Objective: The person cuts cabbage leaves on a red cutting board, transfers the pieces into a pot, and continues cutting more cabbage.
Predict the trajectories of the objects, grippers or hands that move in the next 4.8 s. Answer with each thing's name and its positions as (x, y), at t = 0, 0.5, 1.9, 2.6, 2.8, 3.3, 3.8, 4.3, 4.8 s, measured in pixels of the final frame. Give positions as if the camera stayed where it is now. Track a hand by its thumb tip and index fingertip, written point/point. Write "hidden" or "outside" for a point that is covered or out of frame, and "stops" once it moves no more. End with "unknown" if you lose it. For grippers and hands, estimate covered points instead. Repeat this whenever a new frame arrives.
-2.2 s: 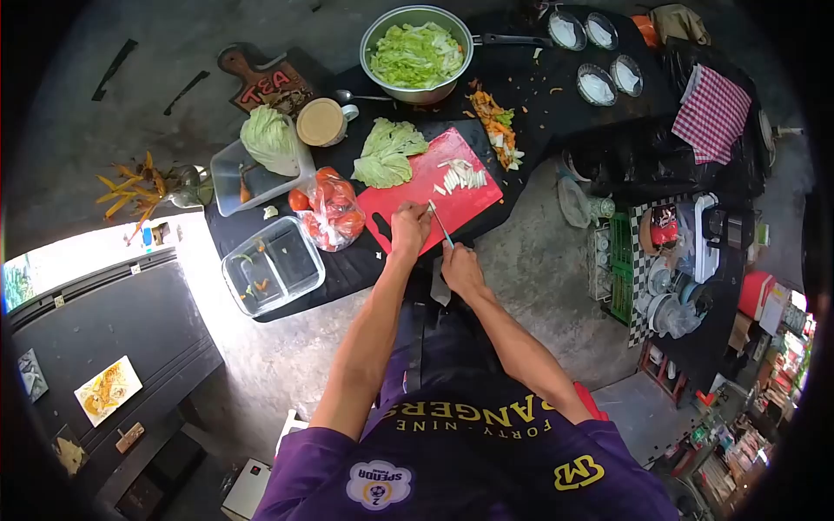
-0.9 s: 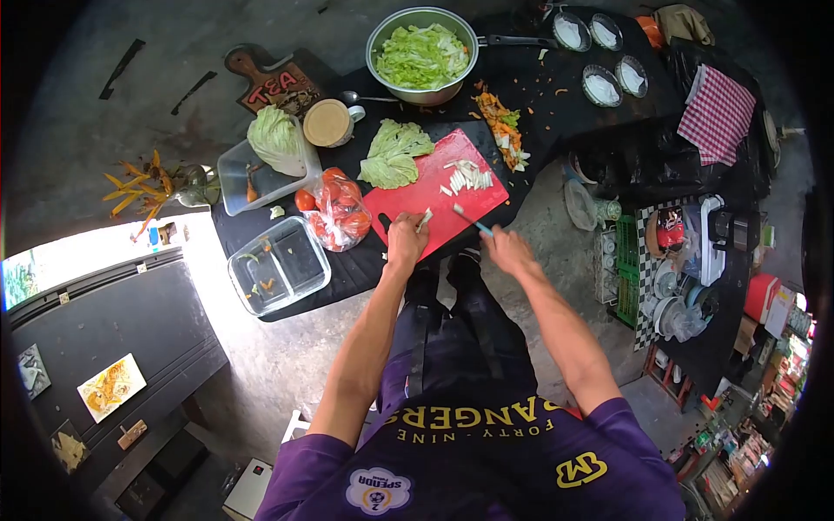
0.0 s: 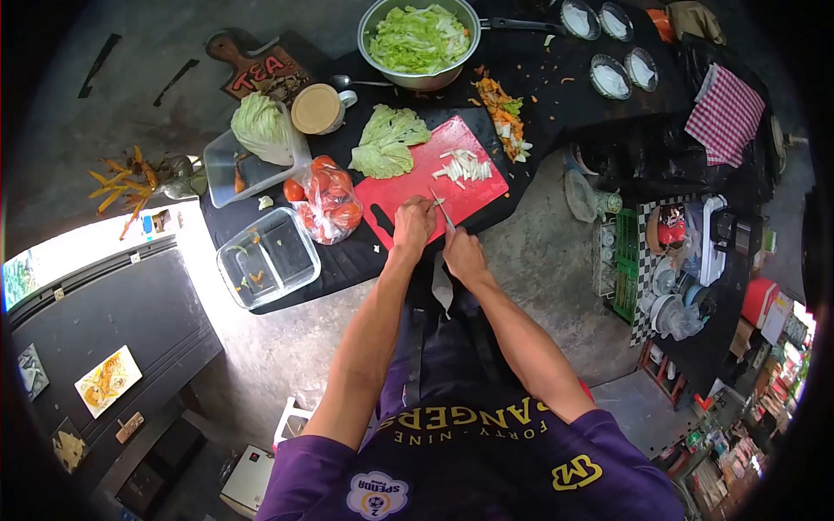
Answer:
knife with blue handle: (444, 215) (455, 205) (435, 226) (437, 231) (473, 198) (489, 177) (523, 185) (485, 178) (487, 184)
left hand: (432, 207)/(431, 200) (428, 201)/(424, 196) (414, 208)/(414, 203) (419, 210)/(415, 196) (439, 212)/(433, 189) (470, 178)/(442, 153) (469, 161)/(454, 143) (472, 165)/(467, 162) (473, 166)/(466, 170)
right hand: (449, 228)/(458, 238) (462, 218)/(473, 227) (440, 240)/(450, 250) (446, 247)/(449, 259) (484, 212)/(485, 225) (501, 183)/(503, 191) (545, 195)/(544, 185) (492, 187)/(498, 184) (498, 195)/(504, 191)

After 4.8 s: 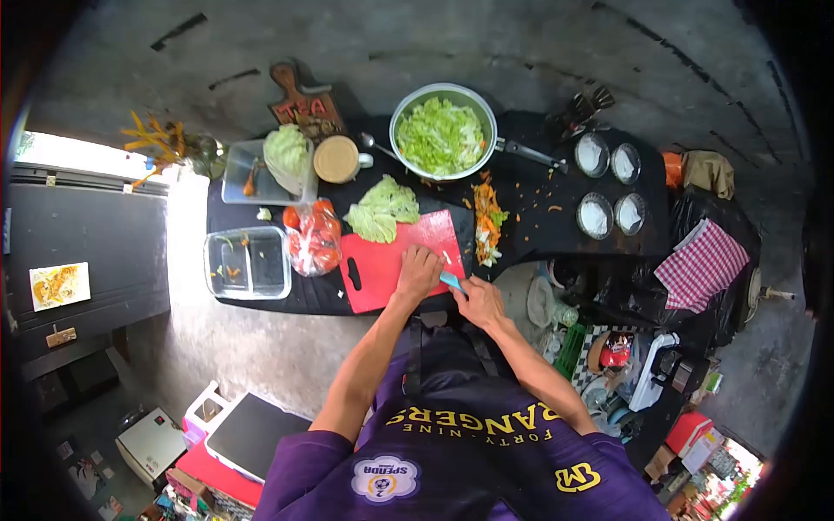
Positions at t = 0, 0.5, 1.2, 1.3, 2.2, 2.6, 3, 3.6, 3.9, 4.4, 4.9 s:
knife with blue handle: (448, 279) (451, 250) (475, 158) (473, 178) (461, 271) (472, 292) (456, 271) (451, 269) (458, 228) (468, 181) (464, 267)
pile of chopped white cabbage: (434, 249) (426, 241) (441, 136) (441, 136) hidden hidden hidden hidden hidden hidden hidden
small heap of white cabbage strips: hidden (431, 274) (431, 274) (431, 274) (431, 267) (431, 267) (438, 265) (436, 263) (433, 222) (442, 135) hidden
left hand: (443, 260)/(435, 261) (431, 229)/(424, 232) (430, 164)/(424, 151) (427, 207)/(421, 190) (420, 276)/(410, 250) (423, 277)/(424, 252) (427, 275)/(434, 258) (415, 279)/(411, 256) (421, 282)/(412, 251) (438, 276)/(444, 256) (417, 278)/(413, 254)
right hand: (454, 291)/(460, 289) (460, 261)/(468, 256) (487, 175)/(490, 180) (484, 190)/(487, 194) (469, 282)/(470, 280) (490, 304)/(489, 294) (469, 281)/(468, 271) (471, 282)/(470, 271) (480, 246)/(478, 231) (481, 204)/(478, 204) (476, 282)/(474, 280)

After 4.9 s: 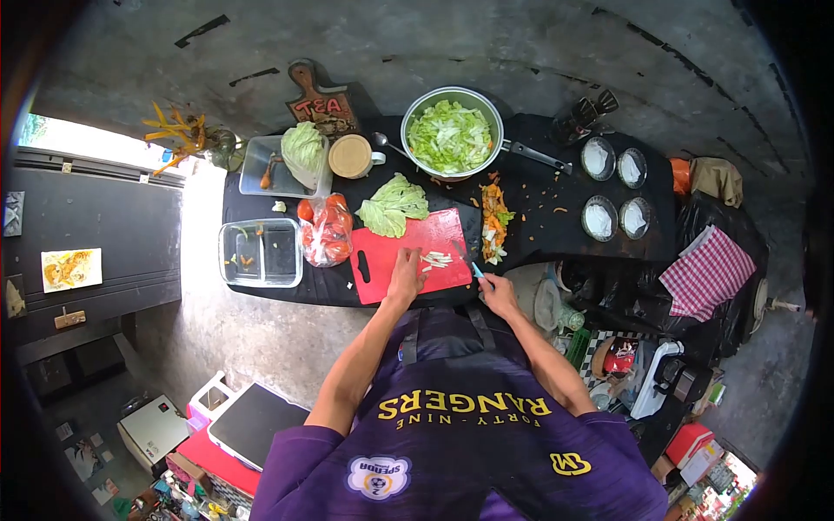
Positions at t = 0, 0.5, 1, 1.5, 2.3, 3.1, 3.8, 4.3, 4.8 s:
knife with blue handle: (470, 264) (476, 269) (467, 282) (463, 276) (465, 268) (479, 202) (475, 143) (473, 156) (468, 158)
few white cabbage strips: (437, 259) (440, 261) (442, 260) (443, 260) (445, 256) (447, 192) (446, 134) hidden hidden
left hand: (424, 272)/(421, 249) (436, 271)/(440, 244) (443, 271)/(442, 253) (445, 267)/(442, 254) (446, 265)/(442, 252) (450, 202)/(441, 185) (445, 271)/(444, 258) (436, 268)/(428, 265) (438, 157)/(428, 148)
right hand: (481, 279)/(480, 278) (487, 285)/(486, 272) (482, 298)/(479, 291) (477, 290)/(472, 277) (482, 279)/(479, 279) (510, 222)/(497, 207) (496, 152)/(499, 153) (494, 163)/(496, 164) (495, 169)/(496, 169)

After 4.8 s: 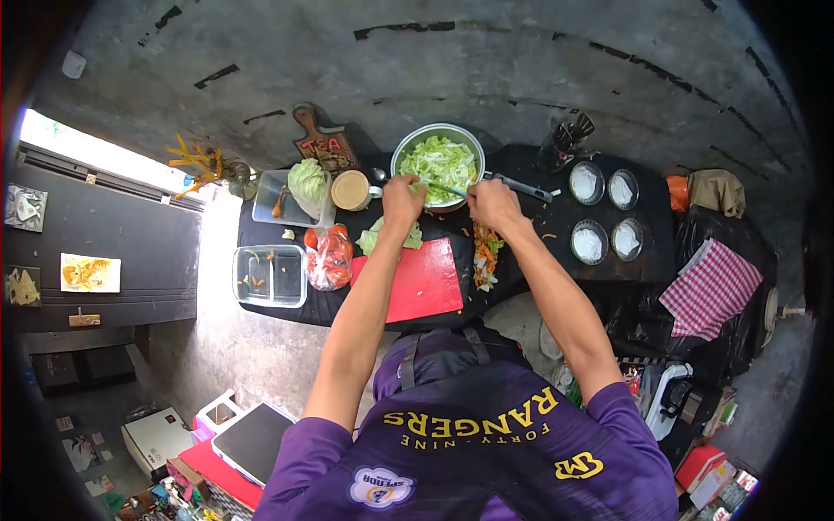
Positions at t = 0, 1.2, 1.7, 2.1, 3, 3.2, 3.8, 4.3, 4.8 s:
knife with blue handle: (450, 190) (460, 277) (410, 296) (423, 284) (416, 306) (422, 295) (398, 274) (448, 278) (424, 259)
wedge-shaped cabbage leaf: (373, 240) (373, 240) (382, 249) (365, 259) (362, 291) (365, 293) (366, 290) stops
ragged green cabbage leaf: (401, 227) (401, 227) (401, 227) (379, 232) (386, 246) (386, 246) (386, 246) (412, 250) (409, 241)
left hand: (423, 189)/(415, 182) (386, 262)/(385, 255) (380, 247)/(371, 231) (368, 263)/(369, 251) (363, 304)/(342, 279) (385, 300)/(378, 270) (389, 301)/(384, 277) (388, 297)/(382, 273) (374, 297)/(372, 283)
right hand: (474, 199)/(476, 199) (460, 290)/(463, 285) (411, 319)/(413, 315) (417, 303)/(420, 301) (418, 316)/(424, 309) (425, 305)/(430, 301) (407, 281)/(409, 276) (467, 291)/(460, 280) (433, 273)/(435, 263)

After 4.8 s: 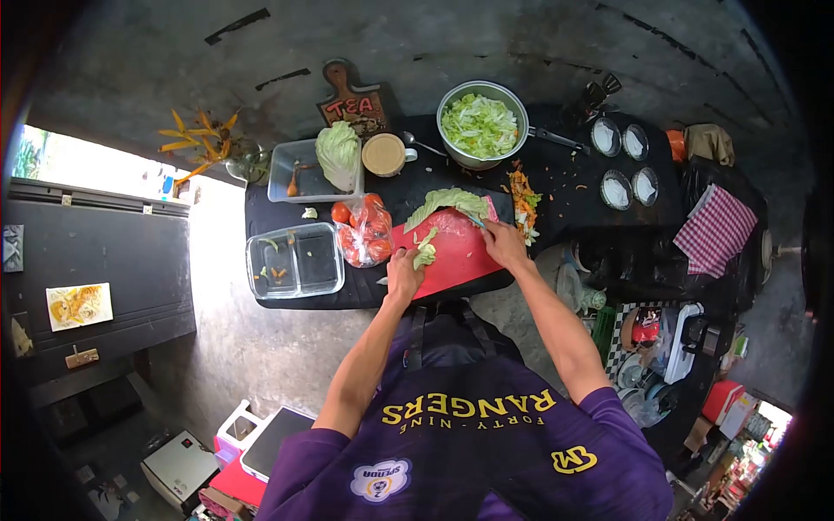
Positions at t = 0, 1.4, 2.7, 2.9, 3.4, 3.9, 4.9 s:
knife with blue handle: (474, 218) (500, 257) (494, 261) (488, 264) (498, 262) (474, 252) (476, 261)
wedge-shaped cabbage leaf: (422, 254) (449, 236) (448, 252) (452, 256) (440, 252) stops
ragged green cabbage leaf: (452, 202) (433, 179) stops
left hand: (422, 266)/(418, 251) (431, 225)/(418, 207) (470, 255)/(464, 243) (472, 252)/(466, 240) (455, 262)/(469, 251) (466, 254)/(468, 248) (464, 256)/(465, 248)
right hand: (486, 231)/(485, 221) (482, 271)/(492, 276) (499, 278)/(499, 279) (493, 277)/(494, 274) (504, 279)/(505, 271) (481, 288)/(483, 259) (481, 293)/(483, 268)

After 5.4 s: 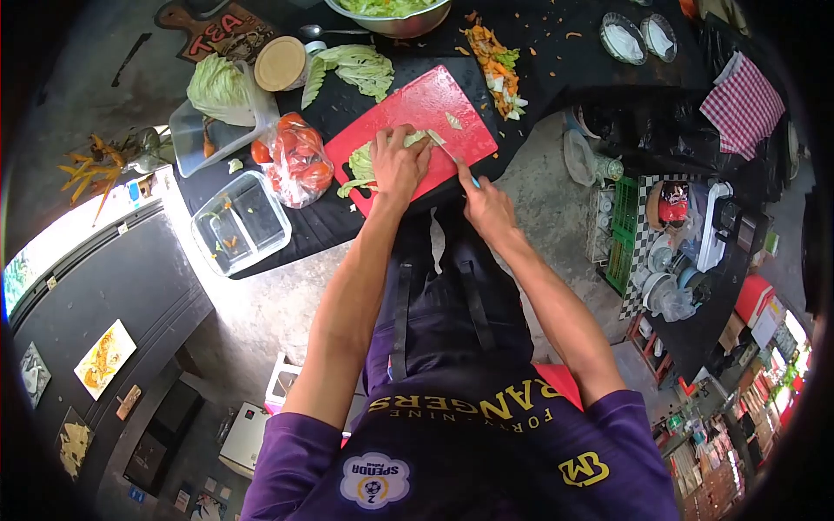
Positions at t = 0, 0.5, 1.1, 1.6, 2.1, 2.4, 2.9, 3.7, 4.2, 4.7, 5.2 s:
knife with blue handle: (455, 160) (458, 158) (447, 157) (461, 175) (452, 155) (448, 153) (447, 155) (468, 147) (444, 164) (442, 160) (458, 183)
left hand: (430, 147)/(427, 139) (416, 157)/(413, 143) (426, 154)/(424, 146) (423, 153)/(422, 147) (423, 157)/(421, 145) (430, 154)/(425, 140) (430, 149)/(428, 140) (410, 165)/(412, 154) (426, 162)/(422, 143) (424, 157)/(420, 148) (422, 155)/(419, 147)
right hand: (473, 198)/(460, 158) (484, 194)/(471, 159) (468, 197)/(455, 160) (481, 215)/(468, 177) (472, 196)/(464, 162) (469, 197)/(458, 159) (466, 201)/(457, 160) (486, 187)/(478, 151) (462, 203)/(454, 169) (456, 203)/(449, 161) (475, 227)/(468, 189)

